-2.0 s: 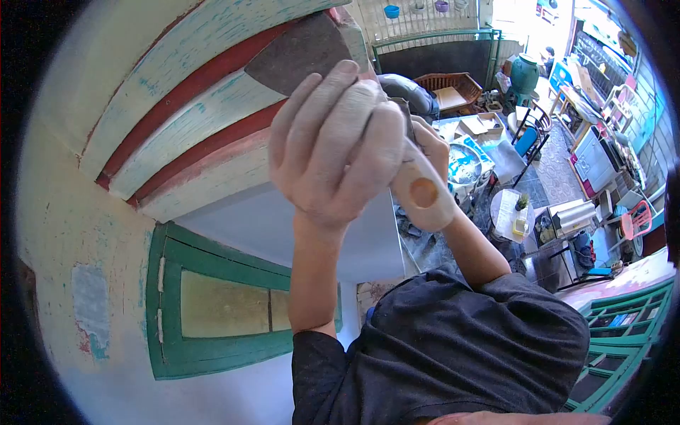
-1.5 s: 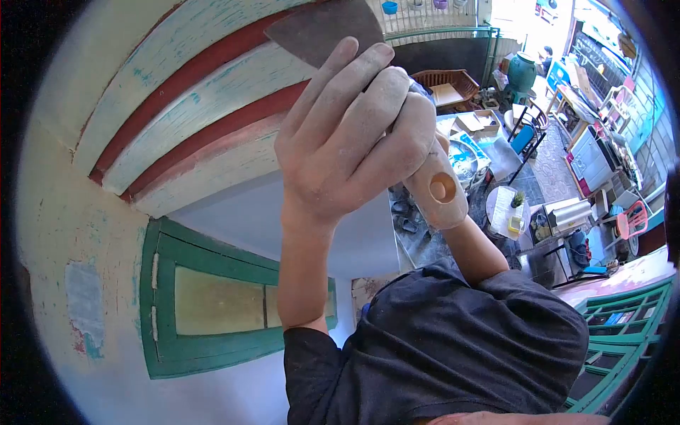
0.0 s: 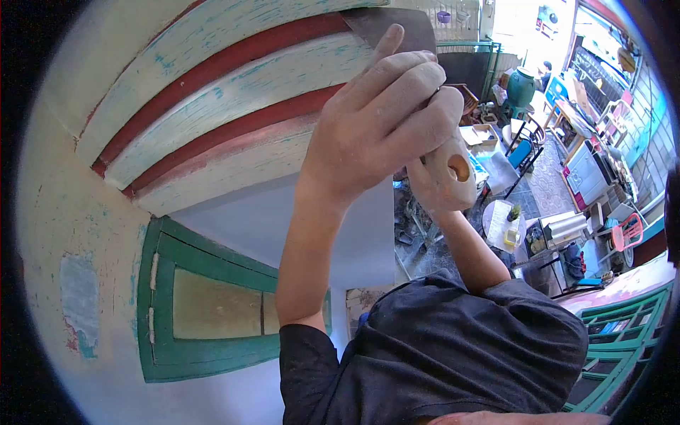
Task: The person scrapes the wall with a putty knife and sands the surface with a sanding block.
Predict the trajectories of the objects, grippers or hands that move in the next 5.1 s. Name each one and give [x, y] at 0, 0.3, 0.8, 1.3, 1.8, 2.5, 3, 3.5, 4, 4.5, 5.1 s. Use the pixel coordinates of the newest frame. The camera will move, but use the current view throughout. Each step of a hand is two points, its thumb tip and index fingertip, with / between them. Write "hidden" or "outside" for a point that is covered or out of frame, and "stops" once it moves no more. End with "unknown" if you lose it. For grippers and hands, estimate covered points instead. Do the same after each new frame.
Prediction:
putty knife with wooden handle: [414, 69] [427, 70] [413, 66] [407, 72] [423, 68] [442, 108] [442, 122] [447, 130] [467, 137] [466, 144] [442, 151]
grey sandpaper sanding block: hidden hidden hidden hidden hidden [467, 159] [464, 154] [472, 151] [489, 159] [489, 164] [465, 168]
left hand: [442, 129]/[460, 107] [453, 137]/[470, 116] [444, 128]/[457, 104] [435, 144]/[451, 114] [453, 148]/[472, 113] [472, 144]/[451, 108] [458, 129]/[445, 100] [379, 21]/[320, 32] [374, 14]/[289, 20] [336, 21]/[277, 27] [239, 222]/[241, 225]
right hand: [394, 152]/[411, 130] [390, 153]/[401, 136] [388, 154]/[403, 132] [403, 146]/[407, 133] [406, 145]/[414, 130] [465, 143]/[471, 125] [434, 160]/[463, 106] [437, 156]/[468, 109] [455, 162]/[486, 119] [455, 166]/[486, 123] [435, 176]/[461, 129]

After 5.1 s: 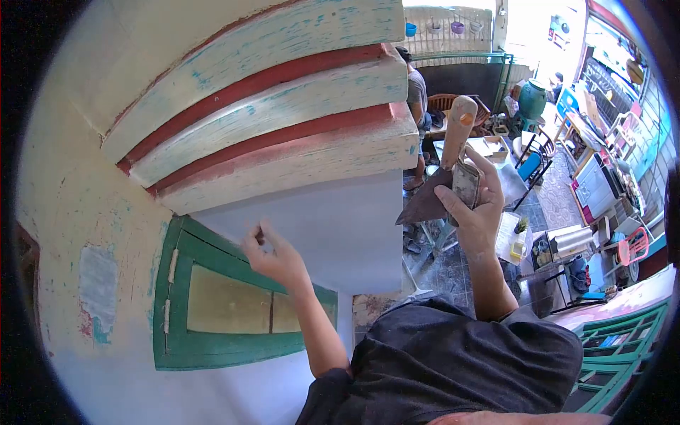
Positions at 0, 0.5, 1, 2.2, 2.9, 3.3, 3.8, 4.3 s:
putty knife with wooden handle: [446, 169] [410, 174] [354, 239] [305, 267] [289, 276] [305, 263] [293, 274] [303, 278]
grey sandpaper sanding block: [465, 185] [431, 188] [374, 231] [430, 168] [382, 137] [261, 170] [305, 151] [396, 129]
left hand: [261, 224]/[262, 227] [269, 247]/[264, 244] [352, 245]/[345, 238] [301, 263]/[306, 262] [286, 273]/[289, 271] [304, 261]/[309, 263] [291, 271]/[294, 271] [301, 276]/[306, 275]
right hand: [439, 191]/[464, 149] [409, 196]/[428, 153] [369, 252]/[364, 216] [416, 176]/[419, 155] [392, 145]/[379, 131] [288, 180]/[268, 163] [324, 161]/[302, 148] [415, 142]/[398, 126]

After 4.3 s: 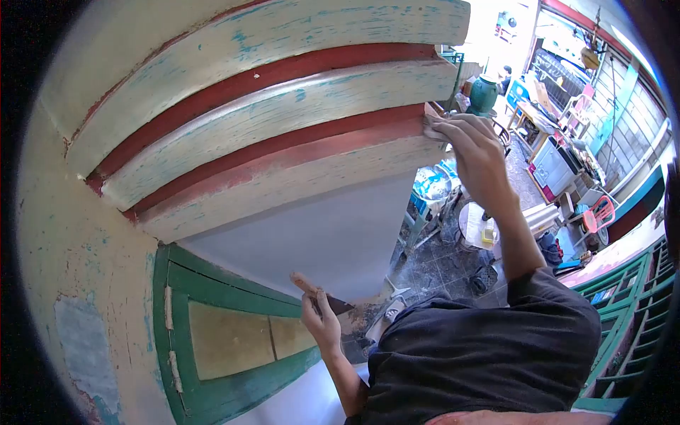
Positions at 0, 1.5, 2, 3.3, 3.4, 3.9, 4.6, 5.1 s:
putty knife with wooden handle: [321, 294] [302, 284] [299, 276] [295, 306] [296, 303] [300, 314] [325, 284] [330, 278]
grey sandpaper sanding block: [436, 126] [299, 164] [190, 196] [188, 199] [169, 203] [314, 155] [202, 195] [431, 127]
left hand: [320, 293]/[323, 291] [304, 285]/[300, 279] [303, 276]/[298, 270] [297, 307]/[291, 298] [299, 303]/[294, 297] [303, 314]/[299, 309] [327, 282]/[323, 277] [331, 278]/[329, 277]
right hand: [453, 138]/[440, 124] [319, 180]/[296, 162] [185, 229]/[177, 219] [178, 225]/[174, 219] [160, 233]/[157, 226] [332, 167]/[308, 153] [191, 230]/[186, 218] [441, 138]/[432, 126]

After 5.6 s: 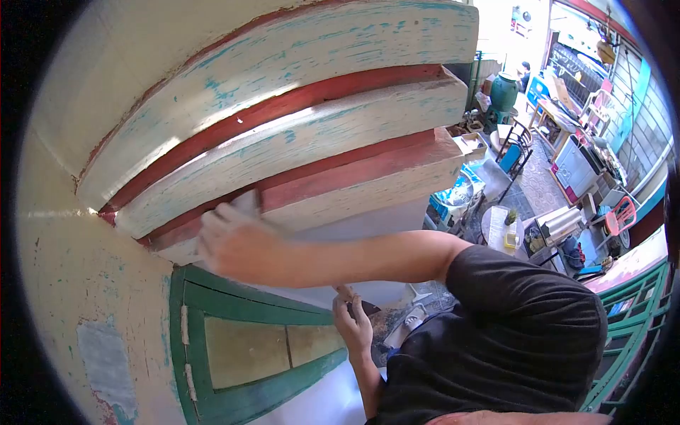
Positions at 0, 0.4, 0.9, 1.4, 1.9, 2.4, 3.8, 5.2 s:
putty knife with wooden handle: [353, 299] [349, 314] [356, 274] [351, 236] [347, 220] [345, 213] [338, 206] [341, 206]
grey sandpaper sanding block: [240, 210] [175, 233] [404, 166] [424, 160] [447, 158] [450, 126] [444, 133] [459, 149]
left hand: [357, 298]/[353, 298] [350, 308]/[345, 307] [360, 275]/[353, 273] [356, 238]/[321, 202] [350, 217]/[318, 183] [349, 211]/[290, 196] [352, 208]/[332, 186] [353, 210]/[327, 184]
right hand: [224, 257]/[220, 242] [165, 266]/[158, 253] [421, 186]/[411, 165] [436, 182]/[430, 161] [459, 165]/[454, 150] [455, 127]/[444, 115] [460, 145]/[444, 130] [476, 162]/[465, 139]

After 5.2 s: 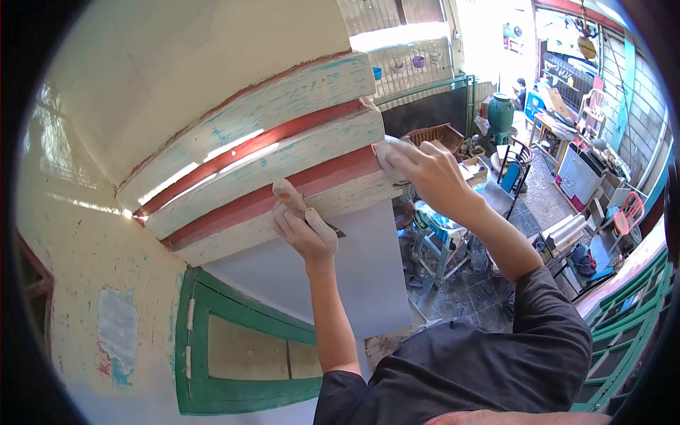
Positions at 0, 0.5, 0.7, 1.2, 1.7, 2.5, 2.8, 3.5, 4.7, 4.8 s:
putty knife with wooden handle: [304, 210] [304, 209] [303, 209] [303, 209] [304, 209] [304, 207] [304, 207] [304, 207] [234, 256] [227, 260]
grey sandpaper sanding block: [391, 160] [386, 147] [383, 118] [396, 119] [416, 120] [334, 128] [285, 150] [280, 153] [190, 199] [173, 207]
left hand: [310, 211]/[296, 196] [310, 211]/[289, 193] [309, 211]/[297, 197] [311, 210]/[299, 198] [309, 211]/[295, 196] [310, 211]/[300, 201] [310, 210]/[298, 200] [311, 212]/[298, 199] [237, 253]/[205, 242] [227, 256]/[197, 246]
right hand: [408, 168]/[394, 151] [394, 152]/[376, 140] [379, 137]/[367, 124] [386, 145]/[380, 138] [424, 125]/[412, 108] [350, 138]/[333, 120] [307, 158]/[292, 144] [295, 161]/[279, 149] [205, 207]/[200, 200] [184, 220]/[183, 214]

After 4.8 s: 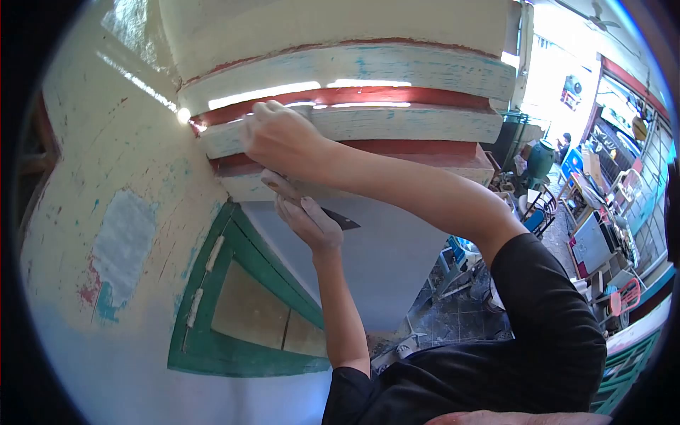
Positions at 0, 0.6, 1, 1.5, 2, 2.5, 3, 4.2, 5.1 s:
putty knife with wooden handle: [304, 202] [294, 256] [294, 259] [321, 238] [309, 215] [314, 195] [317, 182] stops
grey sandpaper sanding block: [255, 123] [215, 136] [227, 128] [212, 135] [343, 116] [369, 117] [336, 117] [312, 123] [503, 186]
left hand: [309, 197]/[268, 177] [295, 256]/[260, 235] [293, 259]/[288, 241] [320, 237]/[317, 220] [308, 215]/[298, 195] [310, 192]/[267, 169] [321, 184]/[315, 163] [315, 189]/[285, 156] [320, 184]/[315, 160]
right hand: [262, 142]/[265, 135] [223, 153]/[227, 149] [234, 143]/[235, 140] [226, 147]/[227, 141] [332, 134]/[330, 118] [379, 132]/[369, 112] [350, 131]/[342, 113] [332, 140]/[327, 128] [503, 184]/[504, 175]

